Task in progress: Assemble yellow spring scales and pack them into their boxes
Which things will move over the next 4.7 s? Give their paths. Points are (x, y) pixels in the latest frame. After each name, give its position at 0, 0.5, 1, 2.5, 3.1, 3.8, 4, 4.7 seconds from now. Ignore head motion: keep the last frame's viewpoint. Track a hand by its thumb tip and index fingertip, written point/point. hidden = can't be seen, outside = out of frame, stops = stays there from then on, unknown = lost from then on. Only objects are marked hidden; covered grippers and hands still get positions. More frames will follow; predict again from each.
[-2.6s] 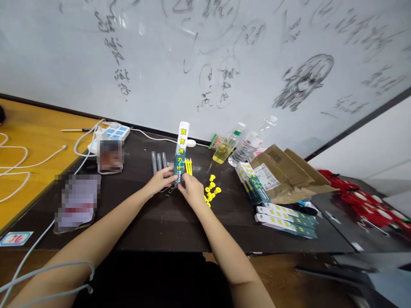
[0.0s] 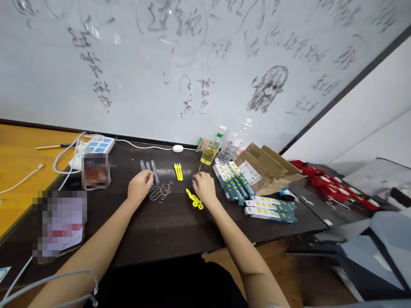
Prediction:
yellow scale rod with spring: (180, 172) (180, 172) (180, 168) (177, 196) (170, 188) stops
left hand: (151, 176)/(154, 176) (152, 177)/(154, 178) (156, 179)/(158, 180) (177, 198)/(181, 196) (175, 188)/(176, 191) (176, 188)/(176, 192) (174, 190)/(175, 191) (173, 190)/(173, 193)
right hand: (195, 181)/(195, 179) (190, 179)/(190, 177) (183, 170)/(184, 169) (199, 204)/(194, 205) (179, 183)/(177, 180) (181, 186)/(180, 185) stops

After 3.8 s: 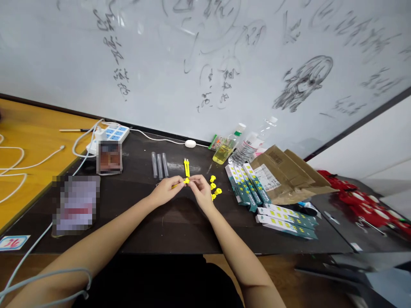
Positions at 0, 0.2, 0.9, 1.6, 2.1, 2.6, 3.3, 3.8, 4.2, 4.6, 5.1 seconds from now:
yellow scale rod with spring: (179, 183) (178, 184) (178, 184) (180, 186) (164, 167) (168, 169) (173, 179) (174, 179) stops
round yellow end cap: (187, 181) (186, 182) (185, 182) (187, 184) (170, 164) (173, 166) (179, 173) (179, 174) (180, 176) stops
left hand: (185, 184)/(184, 188) (182, 185)/(183, 187) (182, 186)/(181, 189) (186, 187)/(185, 193) (172, 167)/(174, 164) (174, 169)/(175, 167) (178, 182)/(180, 173) (177, 184)/(180, 176) (181, 180)/(182, 178) (181, 182)/(184, 179) (180, 181)/(182, 185)
right hand: (190, 183)/(189, 181) (188, 184)/(188, 183) (188, 184)/(187, 182) (188, 186)/(187, 183) (190, 182)/(188, 179) (177, 186)/(177, 187) (184, 182)/(185, 182) (179, 184)/(178, 186) (187, 178)/(189, 180) (185, 180)/(189, 182) (185, 180)/(185, 183)

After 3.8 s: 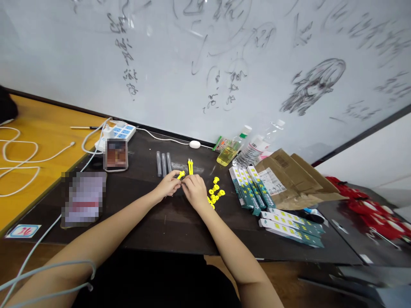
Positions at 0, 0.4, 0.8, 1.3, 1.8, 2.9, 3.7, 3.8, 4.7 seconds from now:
left hand: (181, 183)/(184, 176) (184, 179)/(185, 177) (185, 181)/(187, 178) (183, 180)/(185, 185) (181, 181)/(183, 182) (183, 180)/(185, 175) (183, 180)/(187, 179) (183, 179)/(185, 182) (182, 181)/(181, 185)
right hand: (183, 183)/(182, 185) (190, 177)/(192, 179) (188, 180)/(193, 182) (188, 180)/(189, 183) (188, 183)/(188, 187) (191, 180)/(189, 184) (190, 181)/(189, 185) (189, 181)/(188, 185) (186, 184)/(187, 187)

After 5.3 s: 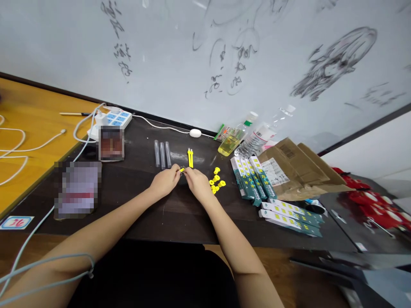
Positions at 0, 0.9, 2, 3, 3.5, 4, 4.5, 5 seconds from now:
yellow scale rod with spring: (178, 173) hidden (182, 173) (181, 176) (182, 167) (164, 174) (163, 178) hidden
round yellow end cap: (181, 170) hidden (188, 170) (189, 175) (192, 173) (161, 183) (160, 186) hidden
yellow scale top hanger piece: hidden hidden hidden hidden hidden hidden (209, 184) (197, 178)
left hand: (180, 172)/(179, 173) (177, 175)/(179, 172) (186, 169)/(188, 163) (183, 171)/(185, 165) (174, 158)/(176, 159) (174, 155)/(178, 157) (179, 160)/(180, 164) (180, 163)/(181, 164)
right hand: (186, 174)/(184, 176) (185, 174)/(182, 174) (187, 174)/(184, 175) (185, 177)/(187, 176) (185, 171)/(190, 172) (205, 170)/(205, 175) (210, 184)/(211, 184) (196, 181)/(200, 180)

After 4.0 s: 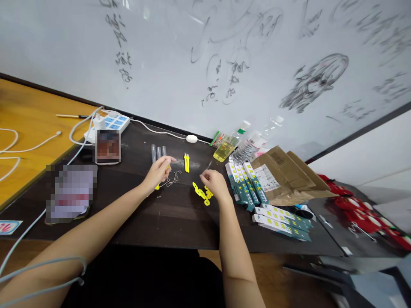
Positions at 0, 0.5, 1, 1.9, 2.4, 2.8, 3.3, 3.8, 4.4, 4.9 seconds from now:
yellow scale rod with spring: (161, 178) (160, 183) hidden hidden (159, 192) (162, 190) (163, 189) (165, 192) (162, 192) (157, 180)
round yellow end cap: (157, 187) (156, 190) hidden hidden (154, 198) (158, 196) (158, 198) (158, 201) (154, 198) (155, 190)
small metal hook: hidden hidden hidden hidden hidden (158, 208) (154, 207) (150, 206) (145, 206) (156, 201)
yellow scale top hanger piece: hidden (204, 189) (193, 182) (186, 178) (182, 177) (182, 173) (181, 174) (182, 176) (187, 175) (170, 158)
left hand: (171, 160)/(175, 162) (177, 164)/(177, 169) (177, 168)/(178, 169) (182, 173)/(178, 175) (181, 173)/(177, 175) (182, 170)/(178, 173) (182, 171)/(179, 173) (182, 173)/(184, 171) (184, 174)/(184, 178) (166, 161)/(164, 163)
right hand: (201, 175)/(201, 180) (206, 189)/(207, 189) (193, 186)/(196, 185) (183, 178)/(186, 179) (182, 179)/(185, 181) (184, 177)/(186, 179) (182, 179)/(183, 181) (182, 179)/(185, 176) (191, 177)/(186, 174) (182, 181)/(178, 180)

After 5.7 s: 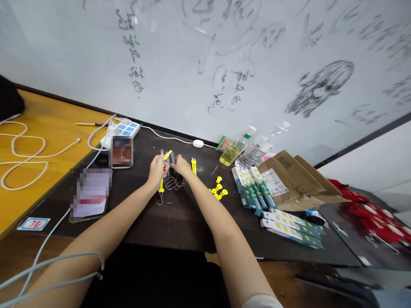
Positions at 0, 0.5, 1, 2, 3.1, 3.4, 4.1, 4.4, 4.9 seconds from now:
yellow scale rod with spring: (161, 181) (170, 192) (173, 195) (175, 193) (200, 178) (199, 177) (201, 178) (199, 178) (192, 183)
round yellow end cap: (161, 190) (161, 200) (165, 203) (167, 200) (193, 181) (191, 181) (194, 183) (192, 181) (185, 187)
small metal hook: (161, 200) (159, 209) (160, 214) (160, 209) hidden hidden hidden hidden hidden
yellow scale top hanger piece: (168, 155) (196, 174) (197, 177) (198, 179) (226, 165) (228, 166) (227, 164) (227, 166) (215, 171)
clear plastic scale tube: (173, 159) (213, 170) (220, 168) (205, 176) (221, 172) (219, 172) (221, 172) (222, 173) (207, 177)
left hand: (165, 156)/(165, 161) (193, 174)/(187, 178) (194, 178)/(189, 181) (179, 162)/(189, 172) (193, 178)/(191, 190) (190, 177)/(187, 187) (194, 185)/(190, 193) (193, 183)/(193, 191) (190, 176)/(188, 189)
right hand: (171, 164)/(175, 159) (211, 169)/(210, 168) (208, 172)/(209, 169) (182, 190)/(187, 182) (208, 172)/(202, 176) (202, 174)/(198, 176) (202, 175)/(201, 178) (202, 174)/(200, 178) (194, 177)/(193, 184)

